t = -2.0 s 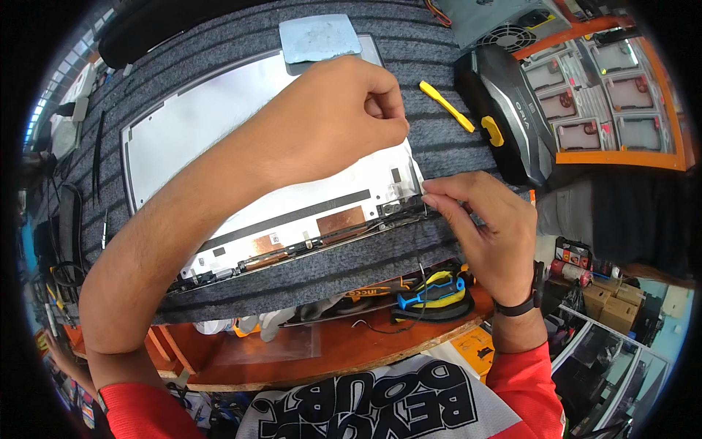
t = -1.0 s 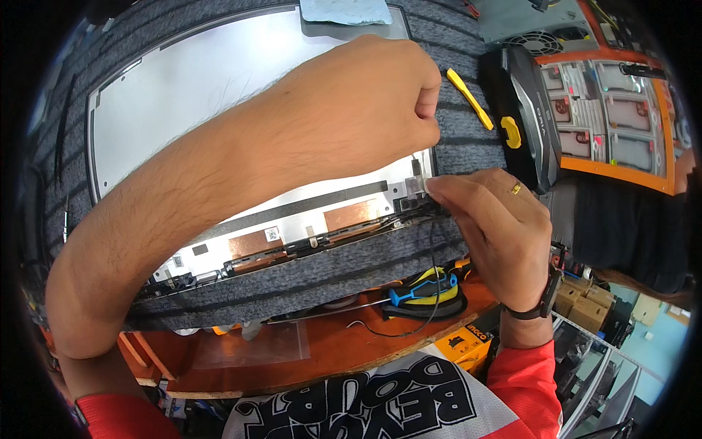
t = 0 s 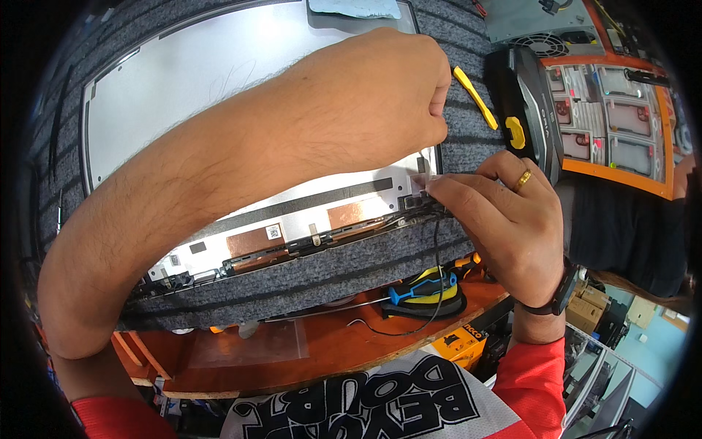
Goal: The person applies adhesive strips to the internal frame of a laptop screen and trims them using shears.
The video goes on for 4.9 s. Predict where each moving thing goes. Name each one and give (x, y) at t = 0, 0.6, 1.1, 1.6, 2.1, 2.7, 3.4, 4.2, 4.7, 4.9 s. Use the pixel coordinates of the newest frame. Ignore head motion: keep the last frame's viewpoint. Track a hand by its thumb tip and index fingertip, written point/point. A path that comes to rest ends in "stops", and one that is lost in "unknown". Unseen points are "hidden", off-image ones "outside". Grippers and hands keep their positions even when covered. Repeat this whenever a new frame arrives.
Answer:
white adhesive strip: (432, 161) (431, 159) (431, 159) (430, 157) (431, 156) (431, 153) stops
left hand: (426, 126)/(400, 119) (423, 114)/(404, 106) (418, 113)/(400, 104) (417, 109)/(403, 99) (412, 104)/(397, 96) (429, 94)/(414, 87) (421, 101)/(420, 91) (422, 100)/(412, 86) (425, 94)/(408, 86) (429, 95)/(415, 85)
right hand: (457, 214)/(444, 187) (455, 213)/(443, 187) (455, 212)/(443, 188) (452, 212)/(443, 188) (452, 213)/(443, 188) (454, 215)/(443, 191) (466, 213)/(449, 185) (472, 217)/(444, 185) (481, 190)/(438, 147) (467, 184)/(435, 144)

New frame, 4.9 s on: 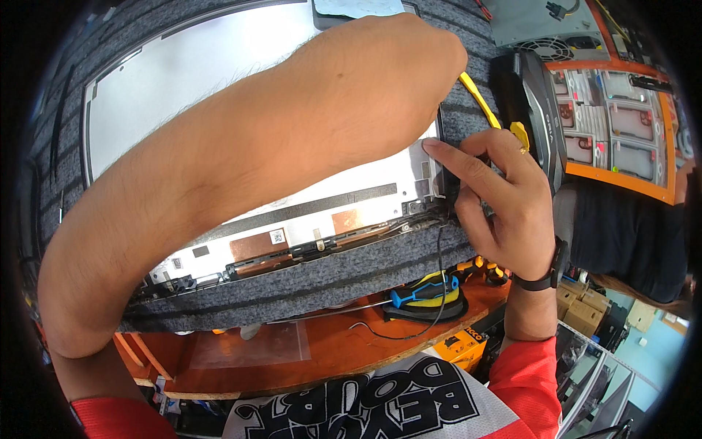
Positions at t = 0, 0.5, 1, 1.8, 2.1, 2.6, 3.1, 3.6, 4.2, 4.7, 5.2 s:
left hand: (435, 100)/(420, 89) (442, 93)/(431, 92) (445, 89)/(435, 86) (228, 177)/(226, 158) (264, 314)/(262, 281) (275, 333)/(275, 296) unknown
right hand: (471, 190)/(439, 149) (471, 168)/(439, 128) (486, 144)/(450, 110) (444, 114)/(444, 102) (442, 108)/(443, 98) (460, 107)/(448, 93) unknown

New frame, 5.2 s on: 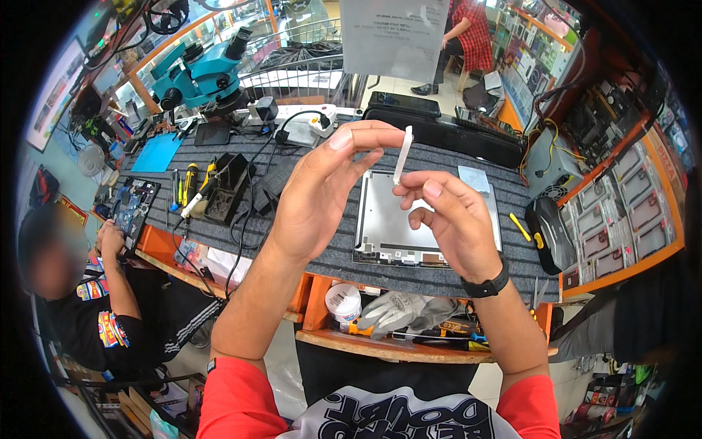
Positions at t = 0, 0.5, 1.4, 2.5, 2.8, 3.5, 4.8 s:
white adhesive strip: (403, 155) (394, 176) (369, 197) (386, 264) (386, 236) (433, 227) (434, 234)
left hand: (324, 133)/(397, 139) (325, 159)/(385, 159) (350, 182)/(360, 175) (343, 189)/(364, 195) (339, 215)/(374, 218) (382, 244)/(411, 225) (391, 261)/(397, 229)
right hand: (431, 188)/(405, 184) (385, 227)/(401, 190) (377, 243)/(380, 229) (383, 262)/(388, 250) (402, 242)/(400, 234) (463, 216)/(442, 211) unknown

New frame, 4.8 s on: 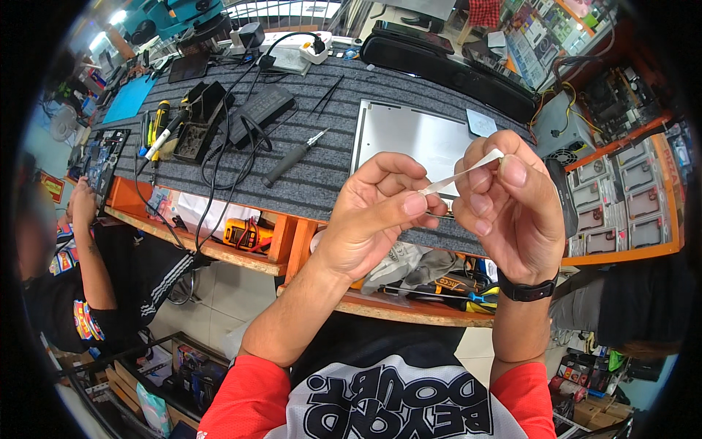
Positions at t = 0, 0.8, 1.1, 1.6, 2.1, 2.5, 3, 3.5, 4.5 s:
white adhesive strip: (463, 173) (430, 207) (389, 186) (391, 149) (398, 152) (398, 151) (382, 167) (371, 169) (361, 176)
left hand: (407, 203)/(414, 163) (375, 190)/(383, 178) (370, 157)/(378, 148) (369, 123)/(374, 114) (369, 122)/(379, 116) (370, 123)/(379, 116) (371, 138)/(376, 131) (360, 143)/(368, 136) (356, 149)/(363, 142)

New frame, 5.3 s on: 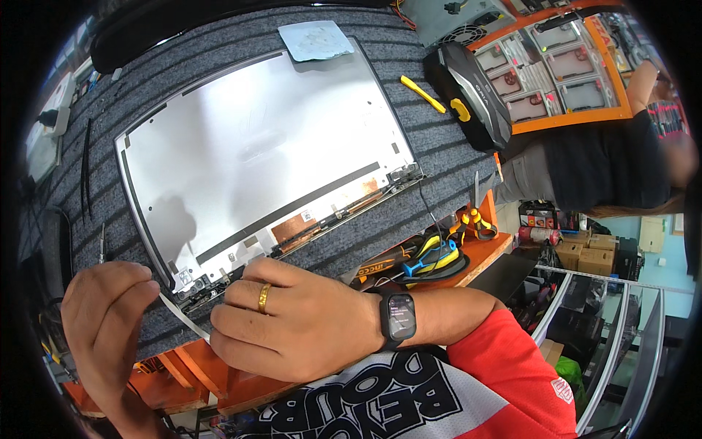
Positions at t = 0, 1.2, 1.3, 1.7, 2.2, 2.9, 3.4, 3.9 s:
white adhesive strip: (184, 317) (184, 267) (182, 268) (182, 270) (183, 269) (178, 269) (166, 257) (160, 252)
left hand: (147, 307)/(144, 291) (147, 235)/(141, 225) (146, 234)/(140, 225) (148, 232)/(142, 227) (153, 233)/(144, 225) (144, 231)/(140, 227) (144, 246)/(143, 231) (140, 244)/(139, 231)
right hand: (250, 354)/(230, 332) (236, 276)/(206, 272) (234, 277)/(204, 272) (230, 278)/(205, 268) (226, 281)/(204, 267) (227, 282)/(202, 270) (220, 296)/(207, 282) (210, 297)/(205, 283)

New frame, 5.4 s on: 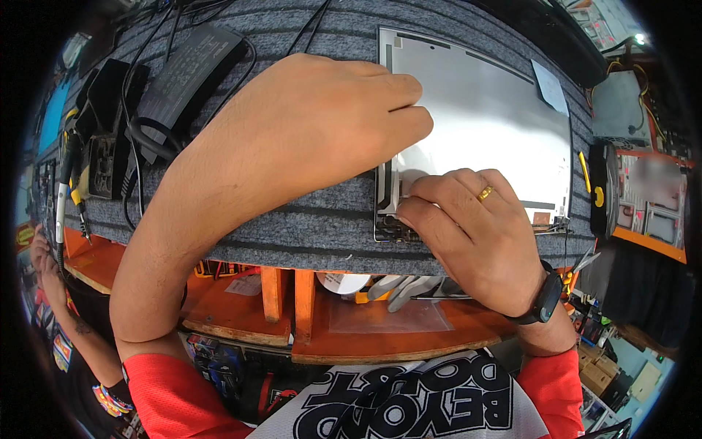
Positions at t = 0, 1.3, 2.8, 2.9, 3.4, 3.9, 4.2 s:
white adhesive strip: (395, 182) (397, 190) (399, 193) (398, 193) (394, 194) (396, 188) (393, 196)
left hand: (370, 137)/(389, 120) (378, 135)/(390, 126) (383, 143)/(383, 137) stops
right hand: (429, 234)/(413, 210) (432, 232)/(417, 213) (428, 228)/(419, 210) (430, 228)/(420, 210) (432, 219)/(413, 211) (441, 231)/(412, 216) (449, 234)/(417, 216)

